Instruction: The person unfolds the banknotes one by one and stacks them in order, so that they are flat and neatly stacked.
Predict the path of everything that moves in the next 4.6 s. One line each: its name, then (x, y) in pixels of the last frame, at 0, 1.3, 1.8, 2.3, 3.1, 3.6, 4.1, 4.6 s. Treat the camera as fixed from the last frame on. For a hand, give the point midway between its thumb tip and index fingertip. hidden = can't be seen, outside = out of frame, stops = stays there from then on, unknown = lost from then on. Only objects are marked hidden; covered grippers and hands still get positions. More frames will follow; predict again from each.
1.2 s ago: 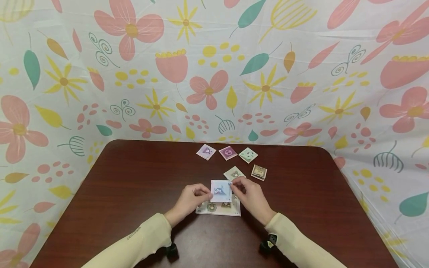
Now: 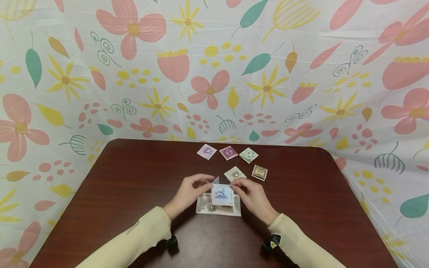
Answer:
blue 10 banknote: (221, 194) (222, 191) (220, 186) (220, 182) (219, 186) (218, 197) (218, 203) (218, 204)
left hand: (220, 182) (213, 182) (209, 184) (207, 183) (208, 186) (208, 197) (208, 203) (209, 203)
right hand: (238, 186) (246, 182) (249, 181) (248, 183) (244, 188) (243, 199) (242, 204) (241, 204)

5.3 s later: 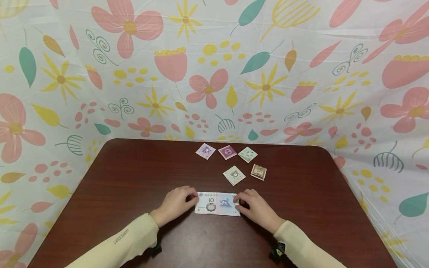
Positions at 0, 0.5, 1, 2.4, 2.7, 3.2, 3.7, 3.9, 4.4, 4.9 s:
light purple 5 banknote: (205, 151) (205, 151) (206, 151) (203, 154) (201, 156) (199, 159) (199, 163) (200, 166) (202, 171) (203, 172)
left hand: (205, 199) (206, 173) (208, 156) (210, 150) (206, 152) (203, 155) (201, 160) (201, 162) (201, 168) (202, 176)

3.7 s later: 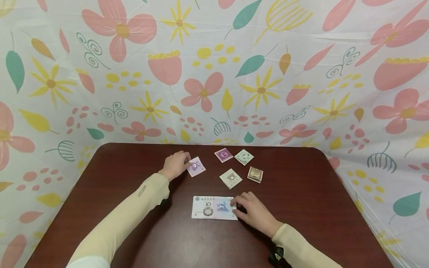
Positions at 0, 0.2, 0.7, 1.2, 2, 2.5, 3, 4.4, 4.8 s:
light purple 5 banknote: (195, 167) (196, 169) (198, 175) (199, 176) (209, 188) (212, 191) (215, 194) stops
left hand: (197, 164) (197, 165) (197, 171) (198, 180) (207, 192) (210, 195) (212, 197) (213, 197) (211, 191)
right hand: (239, 208) (239, 208) (239, 209) (240, 209) (239, 208) (238, 202) (234, 192) stops

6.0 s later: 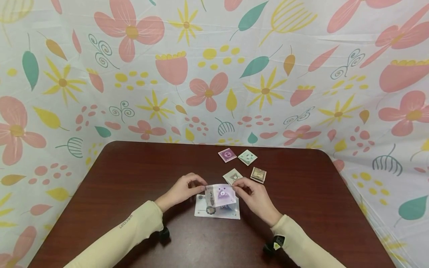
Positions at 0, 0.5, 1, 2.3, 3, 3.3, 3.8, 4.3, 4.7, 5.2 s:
light purple 5 banknote: (219, 195) (219, 195) (218, 194) (216, 201) (217, 206) stops
left hand: (213, 187) (209, 189) (207, 191) (207, 198) (207, 203) stops
right hand: (240, 188) (244, 189) (245, 190) (241, 202) (240, 206) (240, 206) (240, 207) (240, 207) (243, 197) (256, 169)

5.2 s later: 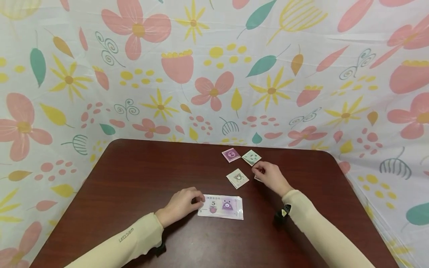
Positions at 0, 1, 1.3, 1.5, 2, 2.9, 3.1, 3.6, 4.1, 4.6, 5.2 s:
pale green banknote: (251, 158) (251, 158) (251, 158) (252, 157) (253, 158) (252, 162) (250, 166) (242, 178) (236, 192) (230, 198) (227, 203)
left hand: (210, 203) (210, 203) (210, 203) (210, 203) (210, 203) (210, 203) (210, 204) (210, 205) (211, 205) (217, 197) (226, 195)
right hand: (260, 170) (264, 158) (265, 158) (264, 157) (269, 154) (268, 157) (266, 161) (258, 172) (250, 183) (241, 186) (233, 191)

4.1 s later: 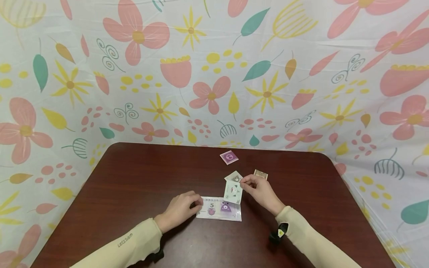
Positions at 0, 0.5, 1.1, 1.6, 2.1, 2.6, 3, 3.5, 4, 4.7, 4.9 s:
pale green banknote: (233, 193) (228, 199) (224, 204) (223, 197) (220, 190) (219, 189) (220, 191) (220, 191) (222, 193) (220, 198) (220, 197)
left hand: (209, 206) (215, 198) (224, 197) (220, 195) (217, 192) (217, 193) (218, 197) (219, 197) (217, 194) (216, 186) (213, 188)
right hand: (248, 184) (239, 187) (231, 192) (234, 186) (237, 186) (235, 187) (234, 185) (234, 187) (237, 189) (236, 192) (240, 190)

